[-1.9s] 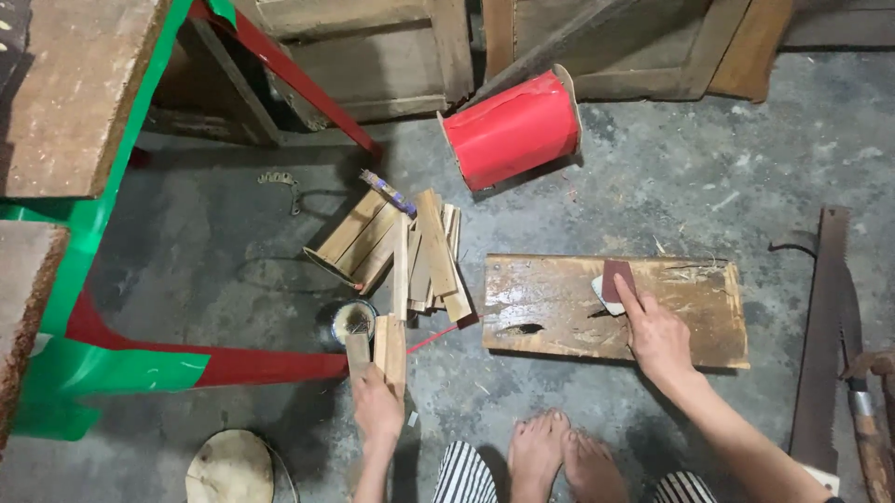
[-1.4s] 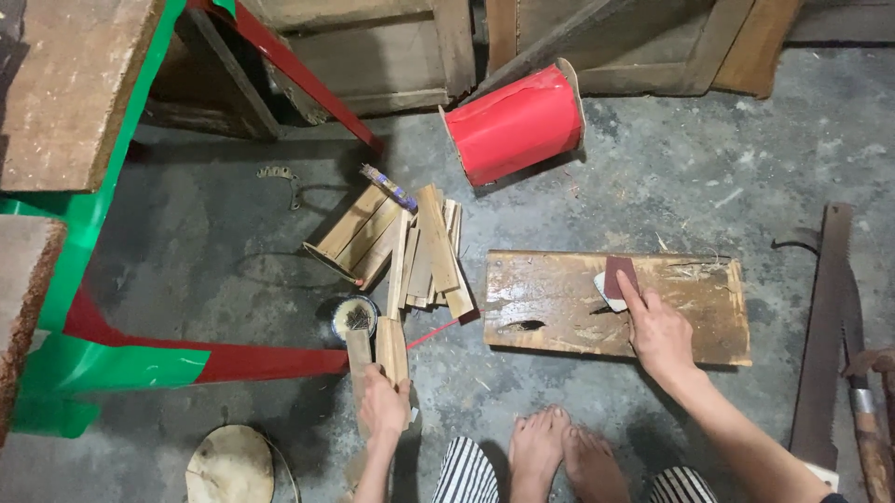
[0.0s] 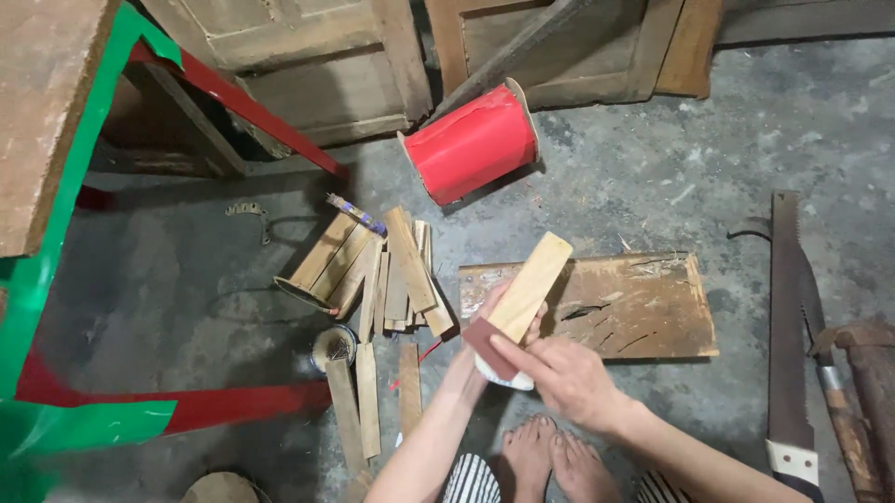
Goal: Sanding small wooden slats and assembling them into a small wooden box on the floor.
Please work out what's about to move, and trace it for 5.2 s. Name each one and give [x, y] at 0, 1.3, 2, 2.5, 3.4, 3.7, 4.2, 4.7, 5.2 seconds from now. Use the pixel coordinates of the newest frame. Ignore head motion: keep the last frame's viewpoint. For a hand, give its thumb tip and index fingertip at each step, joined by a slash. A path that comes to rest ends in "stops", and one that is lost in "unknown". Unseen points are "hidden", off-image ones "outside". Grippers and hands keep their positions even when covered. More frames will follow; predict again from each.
sandpaper-covered white sanding block: [496, 354] [568, 289] [562, 274] [556, 288] [572, 259] [496, 364] [502, 350] [557, 283] [587, 259]
pale wooden slat with yellow end: [527, 291] [534, 310] [526, 323] [534, 310] [521, 309] [534, 299] [534, 295] [525, 311] [533, 319]
left hand: [511, 279]/[541, 301] [519, 294]/[547, 312] [531, 301]/[542, 316] [530, 305]/[541, 315] [511, 298]/[536, 301] [515, 295]/[550, 320] [518, 297]/[543, 301] [520, 287]/[544, 293] [530, 310]/[541, 293]
right hand: [533, 368]/[501, 344] [586, 311]/[560, 282] [587, 282]/[560, 258] [582, 295]/[552, 274] [595, 274]/[574, 250] [536, 366]/[500, 352] [540, 354]/[504, 334] [582, 308]/[551, 273] [611, 280]/[590, 247]

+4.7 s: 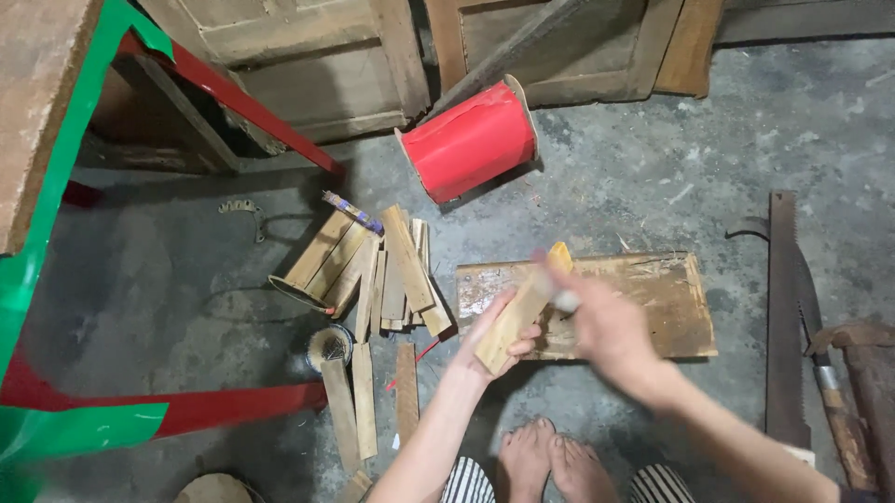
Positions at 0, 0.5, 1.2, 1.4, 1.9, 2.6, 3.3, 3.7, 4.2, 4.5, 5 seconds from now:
sandpaper-covered white sanding block: [554, 281] [584, 256] [501, 360] [564, 284] [594, 285] [592, 284] [597, 282] [504, 357] [602, 251] [501, 349] [499, 342]
pale wooden slat with yellow end: [522, 309] [529, 317] [537, 304] [516, 323] [387, 267] [386, 275] stops
brown wooden slat with nail holes: [406, 393] [406, 393] [406, 393] [406, 393] [406, 393] [405, 388] [481, 307] [535, 297] [534, 308] [532, 297] [534, 288]
left hand: [516, 284]/[540, 291] [526, 308]/[537, 291] [529, 304]/[540, 287] [516, 304]/[528, 293] [402, 276]/[362, 249] [417, 406]/[389, 390] [479, 295]/[502, 292] [526, 290]/[549, 302] [521, 299]/[547, 307] [517, 295]/[539, 304] [523, 285]/[539, 298]
right hand: [578, 306]/[548, 270] [608, 277]/[587, 244] [544, 365]/[505, 349] [580, 296]/[556, 271] [620, 310]/[600, 279] [622, 317]/[601, 275] [622, 310]/[601, 277] [543, 363]/[511, 345] [625, 276]/[611, 243] [544, 344]/[507, 331] [536, 359]/[507, 336]

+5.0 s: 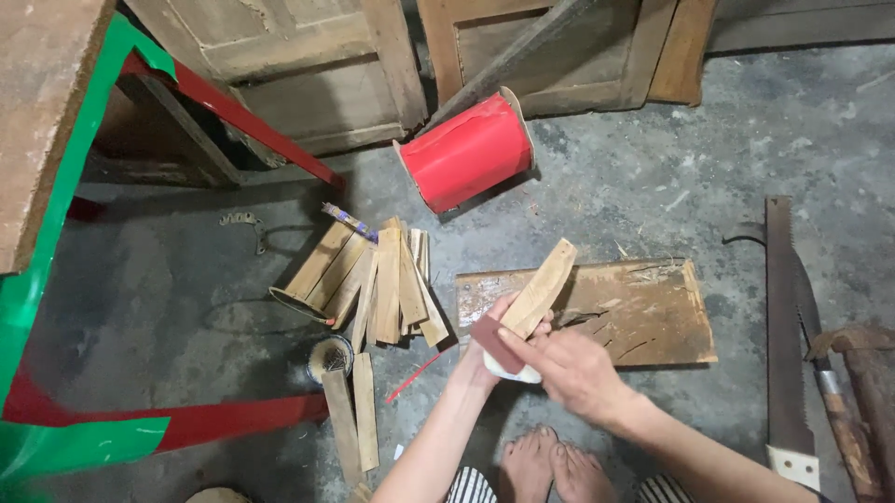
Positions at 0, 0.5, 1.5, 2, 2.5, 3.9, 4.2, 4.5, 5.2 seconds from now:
sandpaper-covered white sanding block: [502, 349] [597, 267] [624, 253] [515, 338] [598, 252] [510, 356] [620, 264] [495, 374] [599, 293]
brown wooden slat with nail holes: [536, 295] [536, 303] [538, 306] [532, 296] [536, 314] [539, 305] [532, 315] [542, 307] [394, 282]
left hand: [525, 292]/[541, 305] [528, 296]/[540, 309] [526, 310]/[534, 305] [520, 283]/[547, 300] [519, 295]/[545, 309] [523, 301]/[540, 305] [529, 299]/[547, 306] [530, 308]/[545, 290] [390, 282]/[381, 262]
right hand: [539, 366]/[510, 343] [611, 292]/[592, 252] [643, 286]/[629, 250] [556, 349]/[522, 325] [626, 276]/[608, 244] [548, 363]/[519, 341] [640, 296]/[625, 256] [545, 373]/[502, 356] [624, 316]/[607, 283]

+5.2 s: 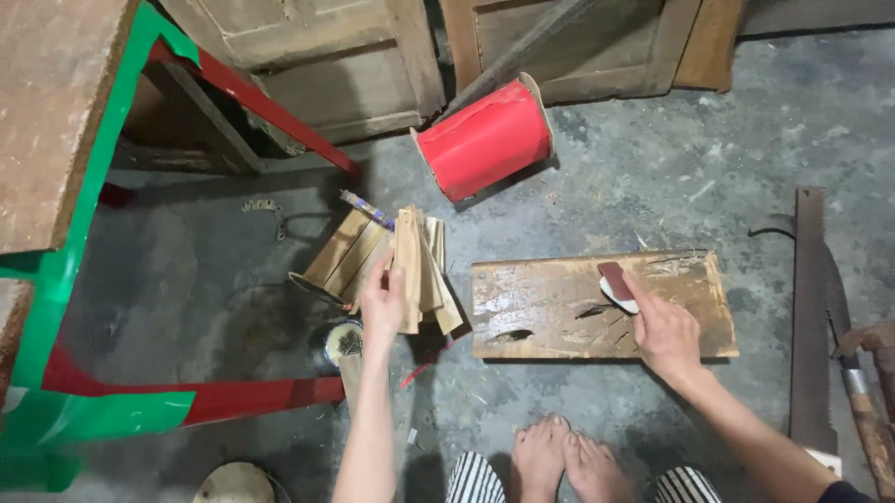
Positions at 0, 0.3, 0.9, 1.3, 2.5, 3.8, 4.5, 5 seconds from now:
sandpaper-covered white sanding block: [615, 286] [616, 286] [617, 286] [615, 286] [571, 306] [507, 363] [586, 264] [603, 254]
thin pale wooden slat: [380, 402] [380, 402] [368, 382] [380, 385] [555, 294] [558, 295] [545, 315] [549, 309]
left hand: [403, 271]/[394, 252] [381, 323]/[361, 308] [389, 403]/[374, 398] [395, 404]/[380, 409] [533, 292]/[554, 292] [539, 299]/[557, 307] [540, 311]/[551, 292] [538, 309]/[547, 291]
right hand: [641, 311]/[624, 277] [639, 310]/[623, 278] [642, 312]/[626, 275] [640, 311]/[625, 273] [585, 319]/[565, 291] [552, 361]/[513, 346] [615, 280]/[594, 253] [633, 269]/[629, 253]

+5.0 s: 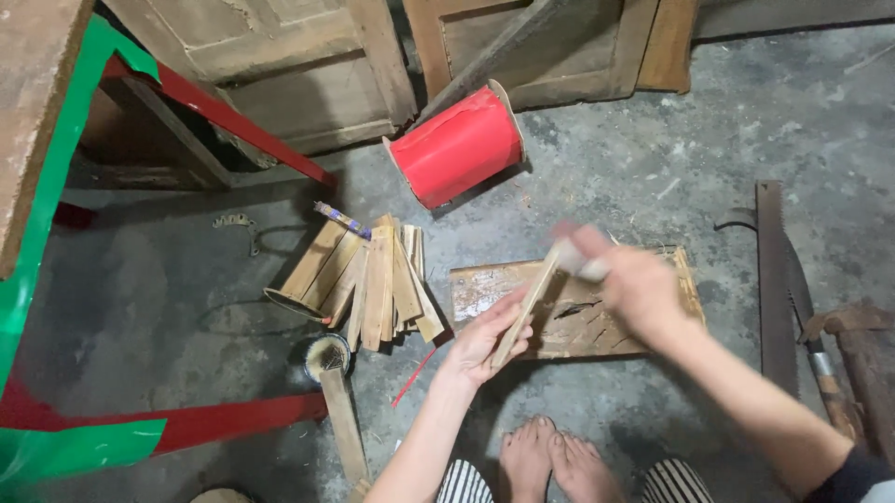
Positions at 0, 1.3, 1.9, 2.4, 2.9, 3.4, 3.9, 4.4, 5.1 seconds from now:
sandpaper-covered white sanding block: [579, 251] [502, 358] [522, 320] [532, 311] [503, 335] [577, 260] [569, 275] [520, 322] [498, 349]
thin pale wooden slat: [527, 306] [533, 284] [533, 296] [530, 302] [534, 298] [531, 305] [534, 297] [531, 300] [537, 286]
left hand: [520, 309]/[527, 291] [512, 292]/[531, 279] [511, 291]/[533, 296] [511, 304]/[529, 297] [518, 302]/[528, 284] [521, 312]/[536, 293] [519, 312]/[534, 292] [511, 300]/[524, 288] [481, 290]/[520, 286]
right hand: [609, 265]/[604, 249] [529, 355]/[494, 337] [561, 330]/[529, 306] [574, 317]/[545, 292] [546, 338]/[511, 315] [589, 293]/[564, 263] [594, 301]/[571, 274] [555, 324]/[523, 306] [537, 356]/[506, 334]

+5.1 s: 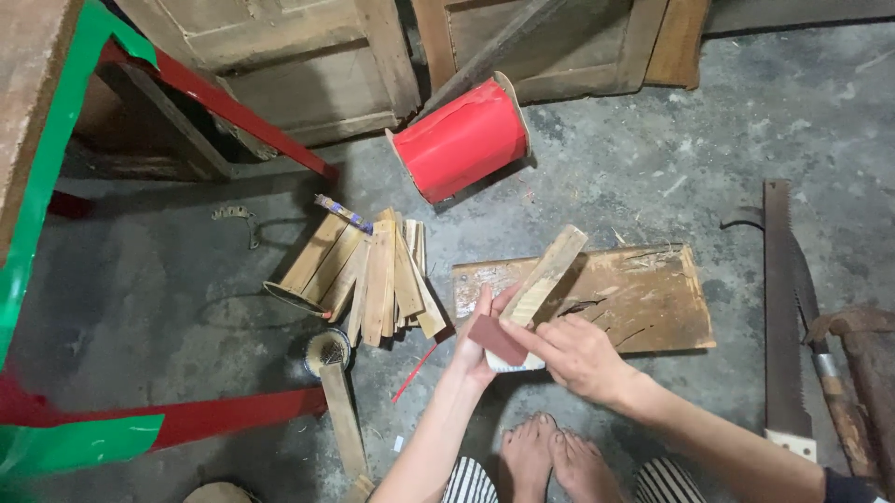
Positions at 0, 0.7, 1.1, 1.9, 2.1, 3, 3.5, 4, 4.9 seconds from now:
sandpaper-covered white sanding block: [502, 345] [576, 287] stops
thin pale wooden slat: [541, 282] [372, 265] [380, 282] [387, 277] [387, 277] hidden hidden hidden hidden
pile of wooden slats: [394, 279] [394, 279] [394, 279] [392, 279] [391, 278] [416, 286] [418, 278] [417, 281] [409, 278]
left hand: [485, 285]/[524, 282] [381, 289]/[370, 267] [392, 330]/[378, 308] [422, 304]/[355, 274] [425, 309]/[355, 276] [435, 312]/[372, 277] [428, 291]/[384, 255] [398, 296]/[367, 279] [360, 435]/[337, 438]
right hand: [542, 353]/[510, 331] [606, 309]/[585, 282] [605, 306]/[586, 280] [604, 308]/[588, 284] [603, 309]/[587, 285] [603, 309]/[586, 282] [603, 307]/[588, 283] [603, 306]/[586, 283] [606, 311]/[588, 274]

